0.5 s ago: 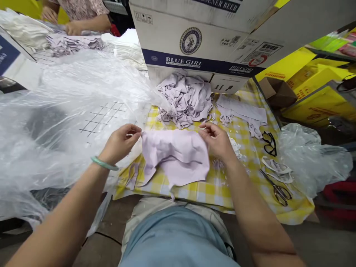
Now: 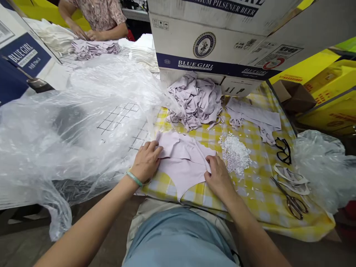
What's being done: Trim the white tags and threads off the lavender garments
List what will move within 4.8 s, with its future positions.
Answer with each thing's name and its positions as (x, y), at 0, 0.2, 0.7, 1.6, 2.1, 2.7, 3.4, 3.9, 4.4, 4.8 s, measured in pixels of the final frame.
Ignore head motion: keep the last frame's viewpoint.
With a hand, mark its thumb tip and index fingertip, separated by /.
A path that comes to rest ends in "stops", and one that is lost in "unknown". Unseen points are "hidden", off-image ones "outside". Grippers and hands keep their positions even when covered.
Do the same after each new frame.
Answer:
lavender strappy top: (182, 159) (179, 160) (175, 165) (184, 153) (181, 159) (183, 166) (181, 159) (180, 154) (178, 152) (178, 150)
left hand: (156, 155)/(161, 151) (148, 148)/(150, 145) (147, 156)/(144, 151) (160, 147)/(162, 140) (197, 191)/(204, 193) (204, 194)/(207, 191) (203, 186)/(208, 186) (201, 177)/(199, 180) (198, 160)/(201, 161) (200, 159)/(202, 159)
right hand: (209, 171)/(204, 160) (214, 172)/(209, 159) (206, 171)/(210, 161) (220, 176)/(219, 172) (193, 217)/(189, 206) outside (222, 150)/(214, 151) (202, 180)/(205, 193) (206, 166)/(204, 170) (204, 162)/(202, 164)

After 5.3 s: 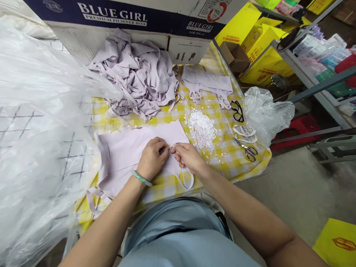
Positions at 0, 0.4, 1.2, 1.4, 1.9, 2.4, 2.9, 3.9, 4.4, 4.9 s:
lavender strappy top: (138, 151) (138, 150) (138, 149) (138, 150) (140, 151) (147, 160) (146, 163) (137, 169) (139, 160) (135, 164)
left hand: (168, 148)/(170, 150) (168, 147)/(170, 150) (167, 146)/(169, 149) (166, 148)/(170, 149) (178, 145)/(177, 130) (82, 186)/(90, 176) (111, 226)/(111, 219) (112, 226)/(119, 223) (116, 219)/(127, 214) (96, 205)/(105, 194)
right hand: (175, 148)/(173, 152) (175, 148)/(172, 151) (170, 146)/(171, 153) (171, 149)/(172, 156) (190, 193)/(187, 182) (176, 219)/(169, 215) (127, 206)/(107, 206) (106, 221)/(99, 224) (129, 143)/(130, 148) (95, 204)/(111, 210)

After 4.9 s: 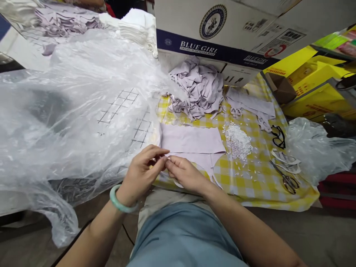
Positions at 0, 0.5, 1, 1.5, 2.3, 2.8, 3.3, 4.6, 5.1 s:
lavender strappy top: (190, 145) (190, 146) (189, 144) (188, 142) (187, 141) (187, 142) (187, 142) (181, 147) (183, 147)
left hand: (165, 160)/(168, 157) (164, 168)/(163, 171) (176, 154)/(181, 151) (177, 146)/(178, 149) (176, 146)/(178, 149) (177, 146)/(178, 150) (177, 147)/(178, 150) (149, 129)/(147, 133) (173, 144)/(167, 130)
right hand: (164, 159)/(167, 170) (164, 174)/(165, 181) (182, 158)/(180, 163) (182, 150)/(179, 153) (181, 149)/(179, 151) (180, 150)/(179, 153) (178, 150)/(178, 154) (214, 135)/(216, 138) (194, 140)/(198, 128)

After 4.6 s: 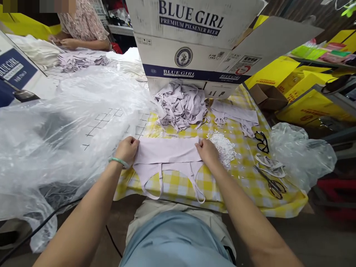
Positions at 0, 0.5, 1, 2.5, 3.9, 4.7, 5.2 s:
lavender strappy top: (168, 156) (170, 156) (170, 156) (165, 156) (237, 90) (236, 109) (227, 113)
left hand: (137, 141)/(136, 144) (159, 154)/(154, 140) (140, 138)/(137, 144) (132, 145)/(132, 146) (228, 47)/(216, 51) (229, 86)/(224, 88) (219, 97)/(216, 95)
right hand: (198, 143)/(200, 146) (179, 149)/(184, 137) (205, 139)/(203, 140) (196, 142)/(197, 145) (338, 70)/(334, 70) (273, 100)/(271, 101) (252, 110)/(254, 109)

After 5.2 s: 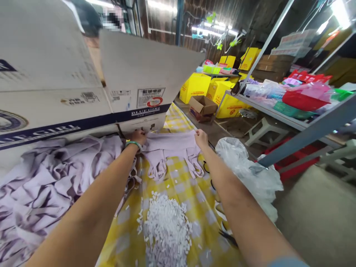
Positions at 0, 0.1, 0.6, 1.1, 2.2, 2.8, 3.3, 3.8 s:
left hand: (151, 132)/(148, 130) (153, 134)/(150, 130) (191, 146)/(191, 141) (195, 150)/(194, 142) outside outside unknown
right hand: (192, 134)/(194, 132) (193, 135)/(194, 132) (191, 167)/(196, 168) (196, 180)/(198, 179) (90, 192)/(89, 190) unknown

